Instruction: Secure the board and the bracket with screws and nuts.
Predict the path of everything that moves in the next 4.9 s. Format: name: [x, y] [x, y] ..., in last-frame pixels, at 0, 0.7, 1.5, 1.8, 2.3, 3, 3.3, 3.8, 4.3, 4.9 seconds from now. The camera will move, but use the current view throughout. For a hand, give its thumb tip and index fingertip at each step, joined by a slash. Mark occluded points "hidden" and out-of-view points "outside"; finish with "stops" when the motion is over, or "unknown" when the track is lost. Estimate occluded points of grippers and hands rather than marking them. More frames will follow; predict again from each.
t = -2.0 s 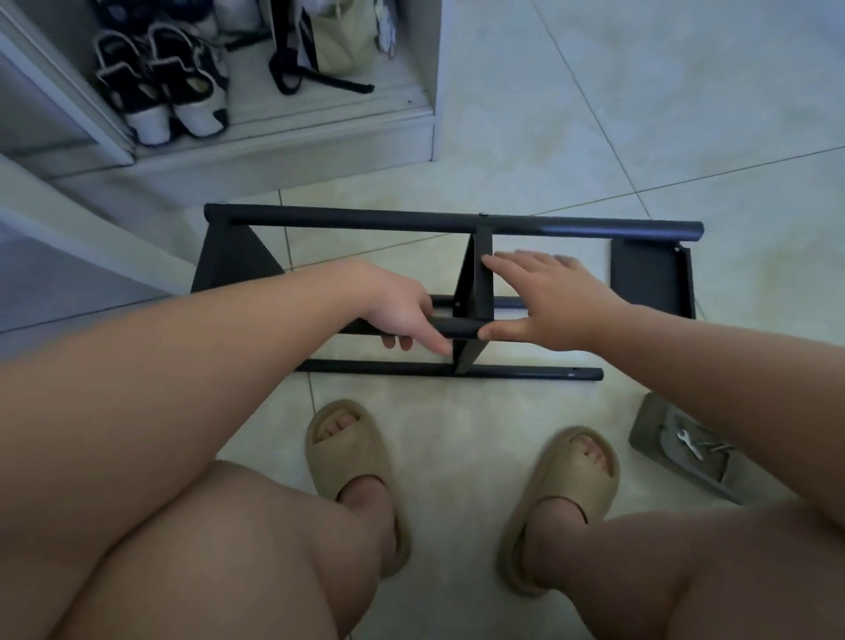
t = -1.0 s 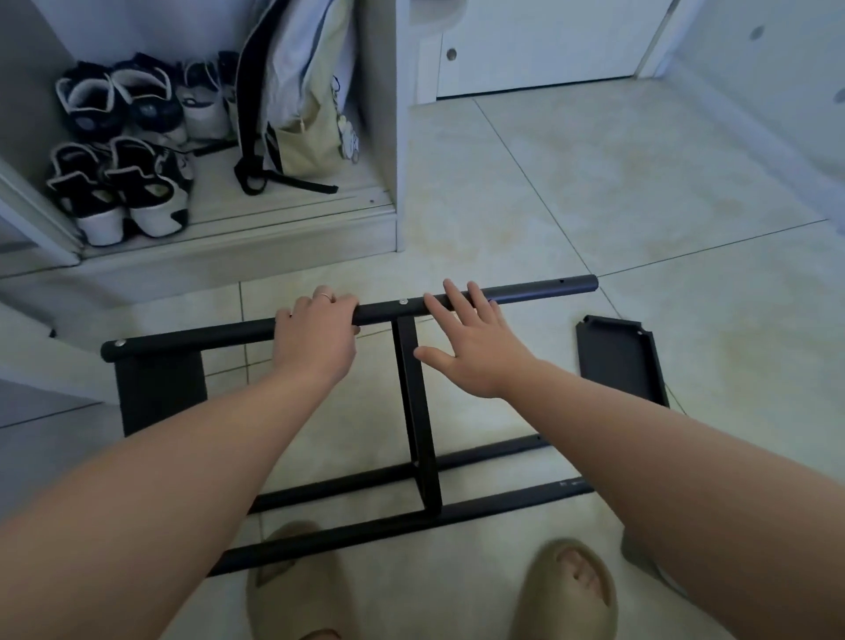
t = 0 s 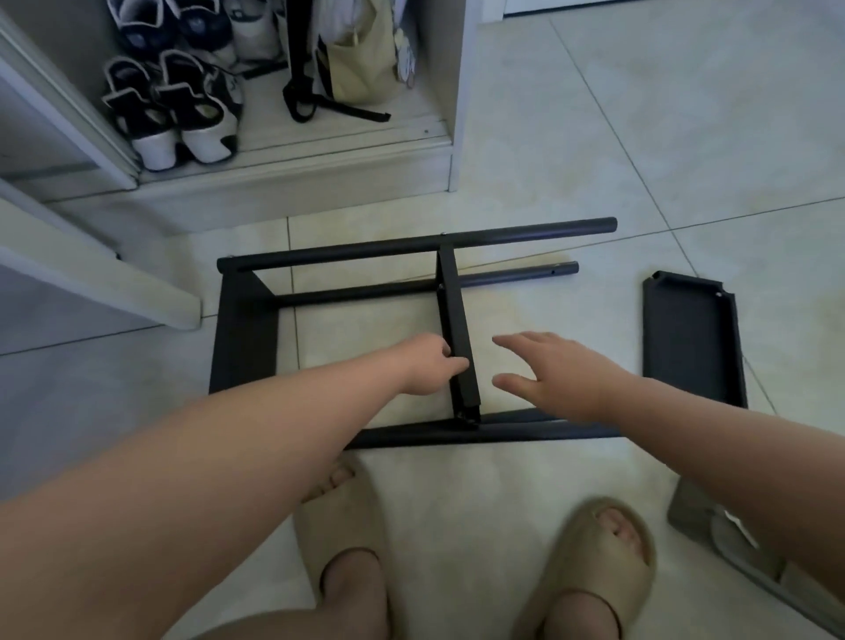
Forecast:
black metal shelf rack frame: [436, 337] [438, 331] [429, 308] [427, 302] [423, 297] [423, 297] [423, 297] [423, 297] [423, 297] [429, 305]
small silver screw: hidden hidden hidden hidden hidden hidden hidden [802, 492] [608, 386] [479, 381]
left hand: [469, 359]/[447, 356] [472, 380]/[462, 389] [459, 351]/[448, 370] [463, 341]/[445, 333] [663, 421]/[643, 391] [722, 516]/[711, 505] [713, 507]/[704, 499] [690, 467]/[676, 442] [502, 353]/[498, 340] [449, 335]/[455, 361]
right hand: [493, 374]/[493, 330] [510, 432]/[505, 419] [503, 374]/[499, 368] [537, 384]/[530, 342] [763, 498]/[761, 432] [799, 546]/[782, 522] [768, 536]/[757, 521] [800, 507]/[778, 474] [605, 391]/[598, 391] [492, 390]/[488, 384]

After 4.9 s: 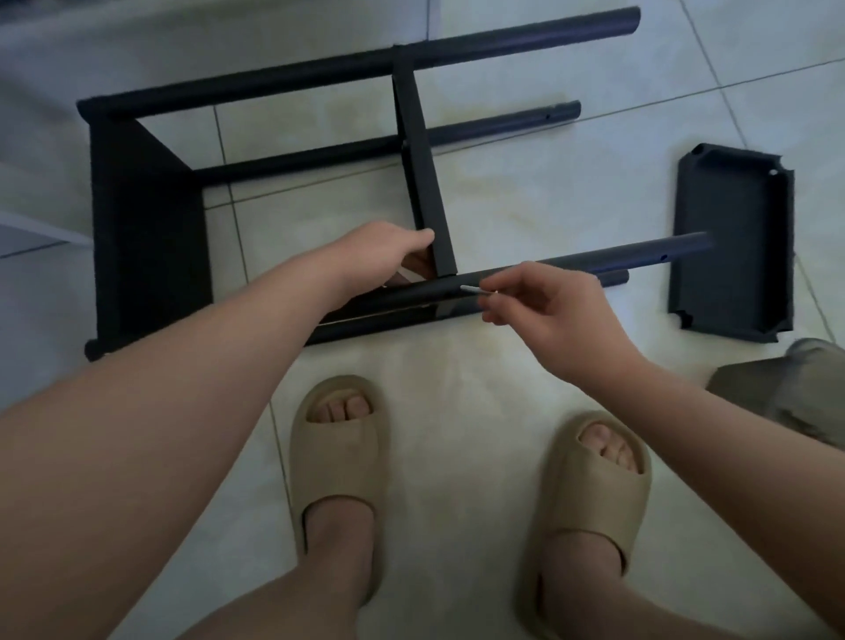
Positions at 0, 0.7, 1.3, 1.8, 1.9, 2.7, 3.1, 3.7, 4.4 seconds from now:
small silver screw: [474, 289] [457, 300] [450, 302] [449, 302] [449, 301] [447, 300] [454, 305] stops
left hand: [431, 231]/[441, 267] [453, 257]/[436, 287] [451, 261]/[436, 290] [450, 263]/[435, 290] [449, 262]/[434, 290] [448, 248]/[425, 272] [583, 227]/[557, 207] [781, 415]/[739, 370] [774, 418]/[764, 400]
right hand: [491, 301]/[486, 294] [477, 317]/[467, 306] [457, 318]/[462, 314] [444, 308]/[452, 310] [449, 308]/[453, 310] [451, 313]/[470, 302] [639, 369]/[650, 282] [802, 431]/[799, 389] [758, 401]/[754, 401]

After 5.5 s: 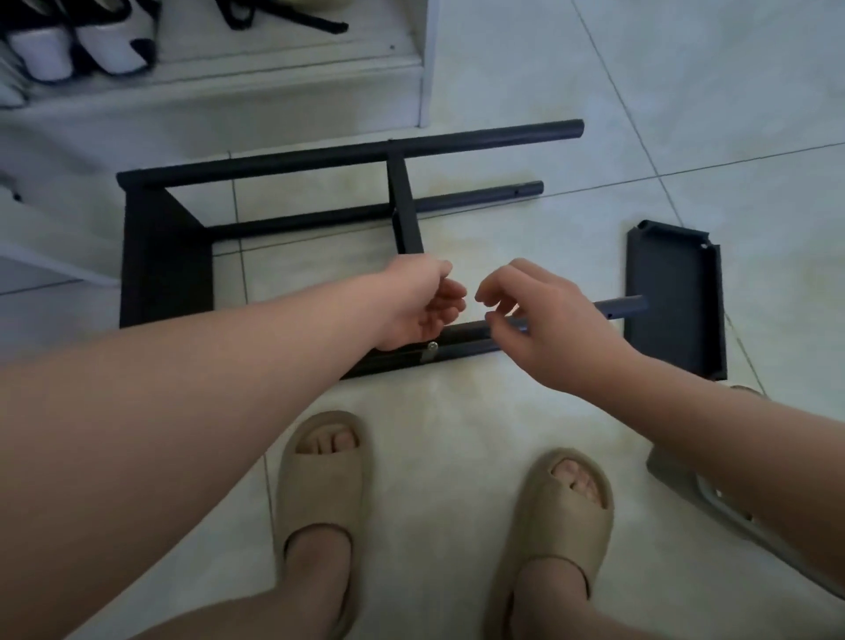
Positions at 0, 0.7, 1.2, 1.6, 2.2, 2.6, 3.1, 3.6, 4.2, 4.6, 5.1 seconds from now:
black metal shelf rack frame: [393, 251] [402, 259] [419, 285] stops
small silver screw: [432, 347] hidden hidden hidden [421, 371] [421, 368] [421, 367] [421, 367] hidden hidden hidden
small silver nut: hidden hidden hidden hidden hidden [419, 332] [417, 332] [431, 352] hidden hidden hidden
left hand: [444, 270]/[460, 297] [430, 282]/[416, 304] [445, 322]/[422, 342] [442, 331]/[429, 351] [401, 346]/[416, 340] [413, 324]/[423, 333] [412, 327]/[416, 332] [425, 346]/[429, 346] [436, 374]/[442, 372] stops
right hand: [494, 313]/[482, 301] [427, 353]/[452, 340] [440, 392]/[463, 358] [434, 390]/[435, 304] stops

